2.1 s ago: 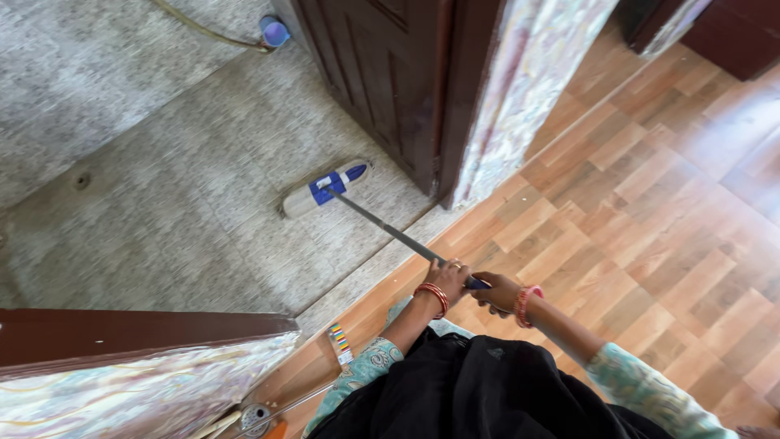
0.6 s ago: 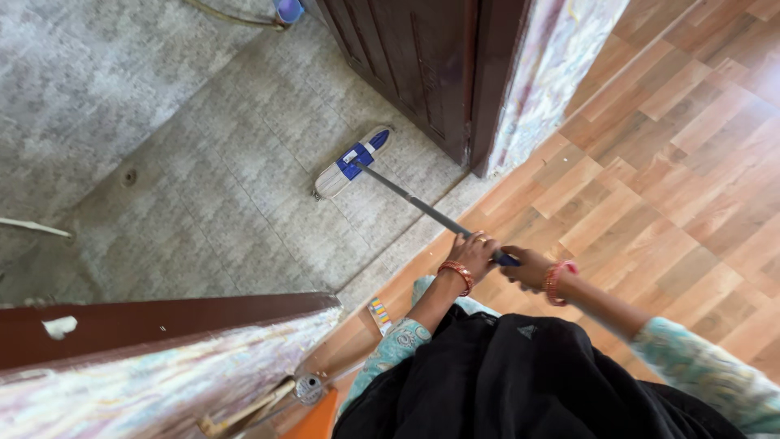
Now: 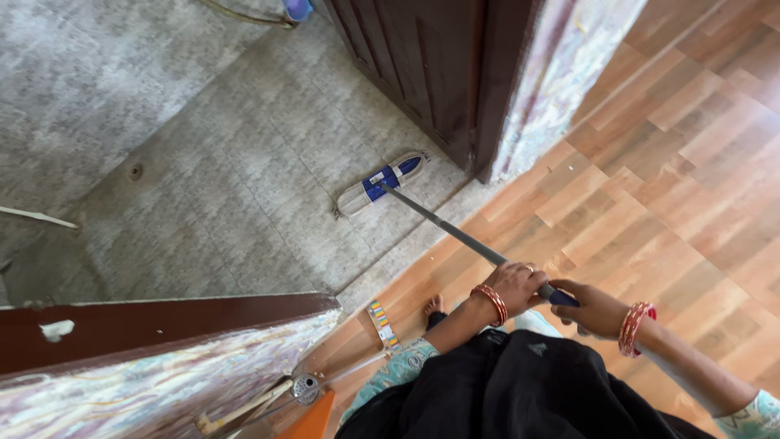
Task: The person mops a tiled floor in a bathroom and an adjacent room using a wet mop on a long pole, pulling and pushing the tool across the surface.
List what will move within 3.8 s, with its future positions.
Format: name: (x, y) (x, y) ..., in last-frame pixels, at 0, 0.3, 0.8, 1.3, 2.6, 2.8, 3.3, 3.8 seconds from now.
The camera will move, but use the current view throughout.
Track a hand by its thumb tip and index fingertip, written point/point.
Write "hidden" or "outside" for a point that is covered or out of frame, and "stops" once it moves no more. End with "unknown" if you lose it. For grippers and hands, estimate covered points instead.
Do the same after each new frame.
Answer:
blue and white flat mop with grey pole: (438, 221) (413, 187) (424, 200) (465, 238) (444, 223) (464, 227) (409, 193) (393, 195)
left hand: (545, 297)/(543, 279) (487, 268)/(493, 249) (501, 277)/(500, 259) (579, 316)/(573, 295) (540, 294)/(531, 277) (570, 309)/(562, 285) (494, 264)/(487, 243) (472, 268)/(466, 248)
right hand: (553, 307)/(547, 282) (493, 277)/(489, 257) (506, 288)/(503, 273) (588, 325)/(579, 305) (552, 307)/(545, 284) (580, 326)/(573, 295) (499, 278)/(498, 250) (476, 281)/(475, 249)

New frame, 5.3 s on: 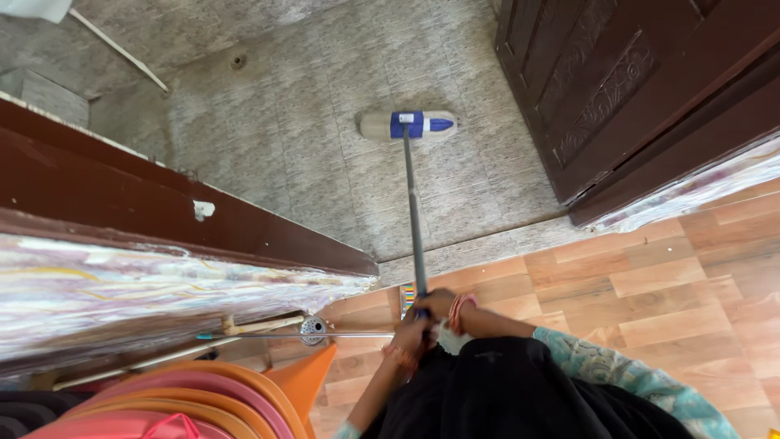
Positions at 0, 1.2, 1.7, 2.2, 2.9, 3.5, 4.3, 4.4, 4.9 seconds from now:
blue and white flat mop with grey pole: (412, 195) (408, 184) (398, 272) (416, 186) (418, 289) (441, 204) (440, 267) (435, 277) (445, 217)
left hand: (431, 318)/(431, 308) (410, 301)/(406, 296) outside/(356, 422) (402, 301)/(394, 289) (376, 409)/(370, 383) (413, 321)/(410, 305) (382, 402)/(379, 370) (364, 423)/(360, 386) (397, 338)/(393, 319)
right hand: (414, 301)/(418, 310) (405, 293)/(394, 273) (365, 419)/(362, 407) (396, 287)/(390, 279) (377, 422)/(377, 414) (410, 305)/(398, 279) (394, 375)/(392, 363) (380, 392)/(378, 378) (397, 322)/(392, 291)

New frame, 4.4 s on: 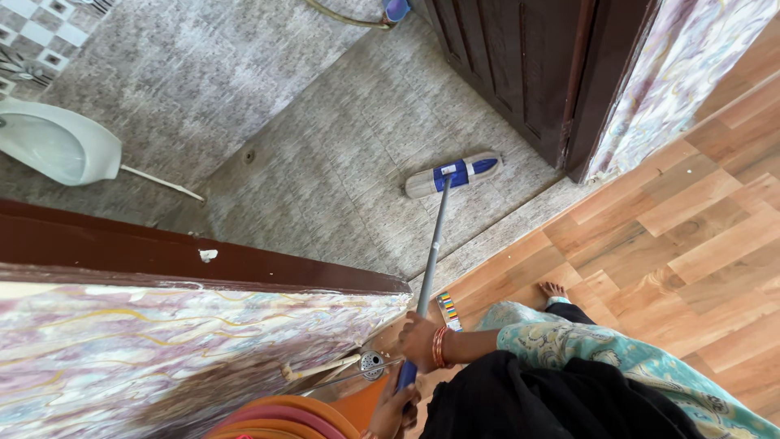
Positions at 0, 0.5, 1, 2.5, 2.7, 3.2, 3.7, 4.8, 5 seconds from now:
blue and white flat mop with grey pole: (435, 246) (432, 198) (437, 176) (445, 174) (472, 193) (526, 242) (530, 250) (491, 217) (500, 229)
left hand: (411, 389)/(403, 363) (424, 313)/(418, 300) (442, 267)/(439, 263) (465, 254)/(463, 252) (504, 301)/(503, 285) (605, 339)/(609, 307) (605, 335)/(595, 304) (566, 293)/(563, 268) (586, 302)/(579, 279)
right hand: (419, 360)/(415, 349) (421, 301)/(407, 274) (442, 275)/(428, 247) (447, 252)/(457, 245) (493, 277)/(493, 275) (615, 357)/(618, 323) (610, 352)/(609, 326) (575, 311)/(571, 281) (598, 323)/(592, 288)

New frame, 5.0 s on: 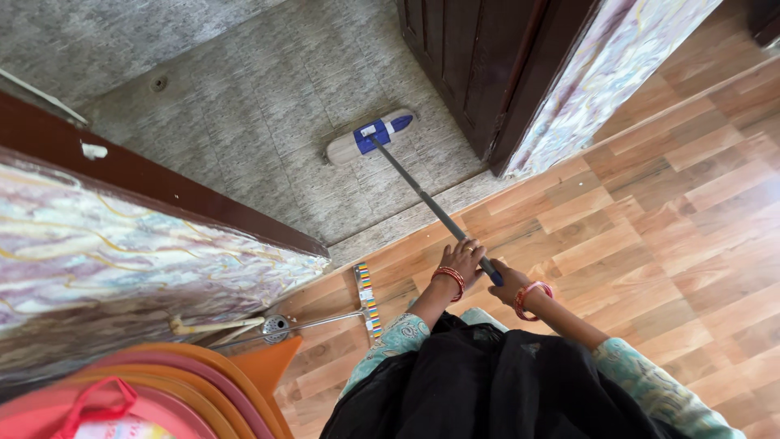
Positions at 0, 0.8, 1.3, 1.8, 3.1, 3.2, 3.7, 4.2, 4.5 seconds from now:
blue and white flat mop with grey pole: (422, 194) (462, 239) (404, 190) (460, 228) (428, 204) (440, 216) (450, 216) (386, 155) (396, 151)
left hand: (484, 270)/(482, 250) (572, 323)/(562, 300) (460, 268)/(461, 248) (557, 303)/(553, 285) (500, 279)/(497, 261) (522, 293)/(518, 277) (536, 297)/(531, 279) (441, 225)/(435, 207) (455, 218)/(452, 200)
right hand: (489, 288)/(490, 259) (585, 346)/(580, 308) (465, 284)/(470, 259) (575, 323)/(567, 291) (510, 299)/(511, 271) (535, 316)/(534, 284) (553, 323)/(551, 289) (437, 233)/(440, 222) (459, 229)/(461, 222)

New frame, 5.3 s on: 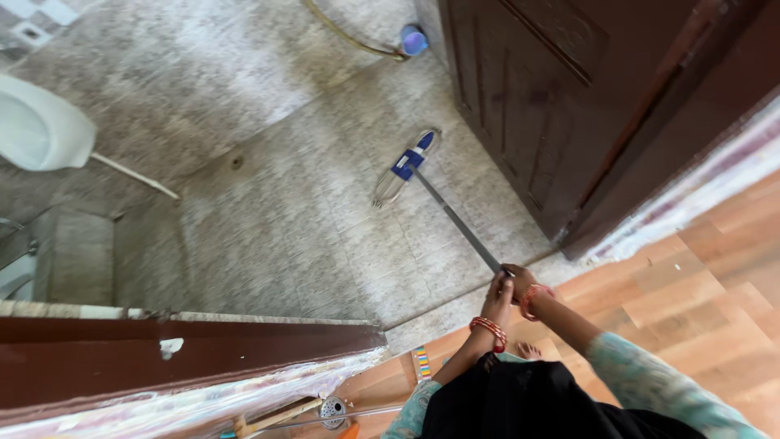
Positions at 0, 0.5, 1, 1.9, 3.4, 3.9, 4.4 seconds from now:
blue and white flat mop with grey pole: (444, 205) (481, 217) (461, 190) (428, 207) (420, 225) (467, 279) (470, 282)
left hand: (508, 279)/(504, 269) (568, 294)/(566, 278) (527, 261)/(528, 257) (450, 273)/(459, 275) (457, 306)/(459, 307) (557, 412)/(547, 387) outside/(561, 399)
right hand: (498, 275)/(495, 262) (565, 296)/(558, 291) (521, 259)/(519, 252) (440, 289)/(441, 296) (446, 320)/(446, 322) (527, 378)/(525, 379) (548, 401)/(544, 397)

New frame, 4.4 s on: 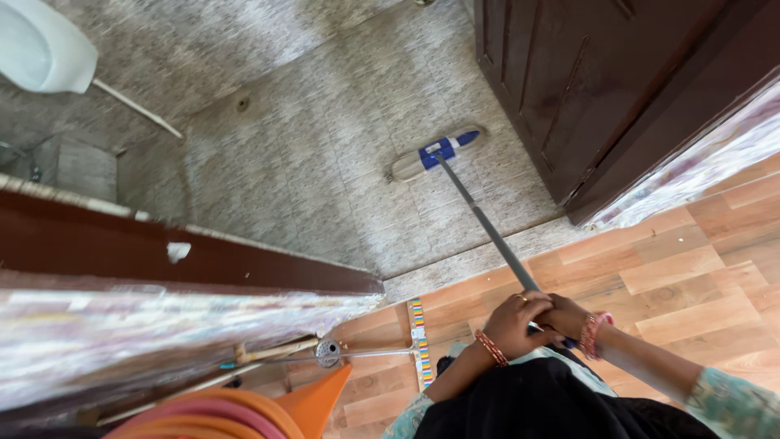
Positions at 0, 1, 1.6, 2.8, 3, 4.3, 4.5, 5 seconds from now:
blue and white flat mop with grey pole: (473, 205) (469, 214) (454, 173) (470, 218) (462, 186) (480, 206) (464, 163) (479, 127)
left hand: (558, 339)/(547, 305) (562, 362)/(547, 310) (530, 292)/(518, 252) (552, 356)/(543, 315) (542, 314)/(526, 271) (589, 350)/(572, 311) (555, 277)/(534, 238) (588, 209)/(574, 184)
right hand: (533, 318)/(530, 315) (534, 309)/(531, 315) (502, 259)/(499, 265) (528, 318)/(522, 319) (513, 276)/(508, 277) (562, 311)/(553, 311) (526, 249)/(519, 245) (564, 204)/(556, 202)

